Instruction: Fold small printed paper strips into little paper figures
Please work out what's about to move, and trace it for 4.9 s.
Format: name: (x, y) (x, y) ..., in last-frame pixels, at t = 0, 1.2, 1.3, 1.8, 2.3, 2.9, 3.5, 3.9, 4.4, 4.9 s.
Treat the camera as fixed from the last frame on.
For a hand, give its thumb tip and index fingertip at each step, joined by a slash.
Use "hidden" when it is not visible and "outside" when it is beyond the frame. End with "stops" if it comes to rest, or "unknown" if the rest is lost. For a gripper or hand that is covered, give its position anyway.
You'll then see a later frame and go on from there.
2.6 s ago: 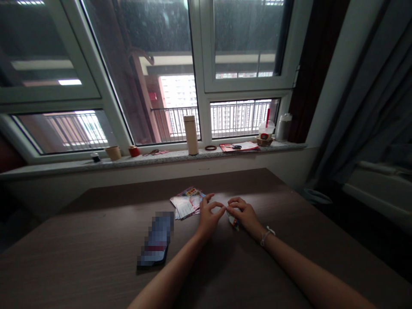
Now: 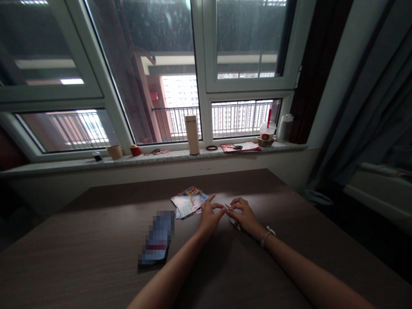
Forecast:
small folded paper crane: (232, 218) (232, 217) (232, 217) (232, 216) (233, 217) (225, 212) stops
right hand: (226, 209)/(229, 213) (226, 209)/(228, 213) (226, 209)/(227, 212) (227, 210)/(229, 212) (228, 208)/(229, 211) (224, 218)/(228, 217) (232, 210)/(233, 213) stops

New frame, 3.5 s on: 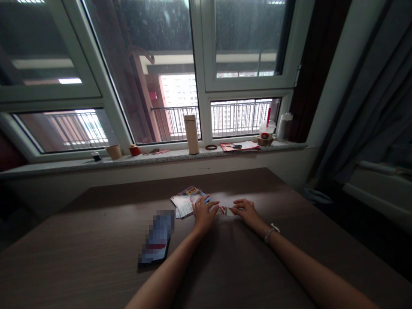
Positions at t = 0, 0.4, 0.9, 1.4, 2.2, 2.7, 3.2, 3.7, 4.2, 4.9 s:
small folded paper crane: (225, 211) (226, 212) (227, 213) (226, 211) (228, 213) (227, 211) (228, 212) (227, 213) (228, 214) (249, 197)
left hand: (216, 206)/(218, 203) (221, 209)/(220, 212) (224, 210)/(222, 211) (221, 208)/(222, 211) (222, 209)/(218, 202) (221, 207)/(218, 205) (221, 209)/(218, 209) (222, 219)/(222, 209) stops
right hand: (232, 209)/(233, 212) (231, 210)/(232, 213) (229, 213)/(231, 214) (230, 210)/(232, 213) (231, 213)/(234, 213) (232, 210)/(236, 212) (233, 212)/(236, 212) (234, 213)/(234, 211) (232, 217)/(233, 214) (250, 199)/(253, 201)

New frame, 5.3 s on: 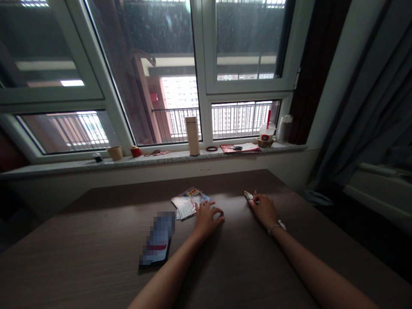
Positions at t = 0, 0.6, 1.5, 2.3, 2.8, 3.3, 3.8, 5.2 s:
colorful printed paper square: (197, 197) (197, 197) (197, 197) (199, 197) (200, 197) (206, 198) (211, 201) (225, 215)
left hand: (222, 218)/(222, 214) (220, 216)/(219, 212) (206, 208)/(203, 205) (204, 205)/(203, 206) (201, 204)/(203, 206) (199, 204)/(203, 205) (215, 212)/(214, 213) (209, 210)/(208, 208)
right hand: (250, 200)/(253, 203) (234, 213)/(229, 211) (231, 217)/(226, 214) (231, 217)/(227, 214) (231, 217)/(227, 214) (231, 217)/(227, 215) (228, 220)/(221, 210) (232, 223)/(233, 220)

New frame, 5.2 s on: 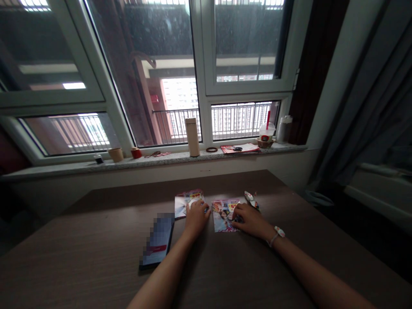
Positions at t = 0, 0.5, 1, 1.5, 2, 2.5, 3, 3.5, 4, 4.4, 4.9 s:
left hand: (209, 210)/(209, 208) (219, 214)/(220, 207) (224, 220)/(221, 209) (225, 220)/(225, 211) (225, 221)/(222, 209) (226, 221)/(225, 215) (228, 239)/(225, 217) (225, 232)/(224, 219) (222, 217)/(222, 203) (221, 217)/(224, 211) (221, 217)/(224, 215)
right hand: (232, 224)/(234, 221) (230, 226)/(227, 215) (229, 220)/(227, 209) (230, 220)/(228, 207) (230, 221)/(233, 207) (233, 224)/(231, 216) (237, 235)/(232, 219) (235, 219)/(234, 221) (236, 215)/(237, 214) (237, 212)/(238, 212) (235, 215)/(232, 212)

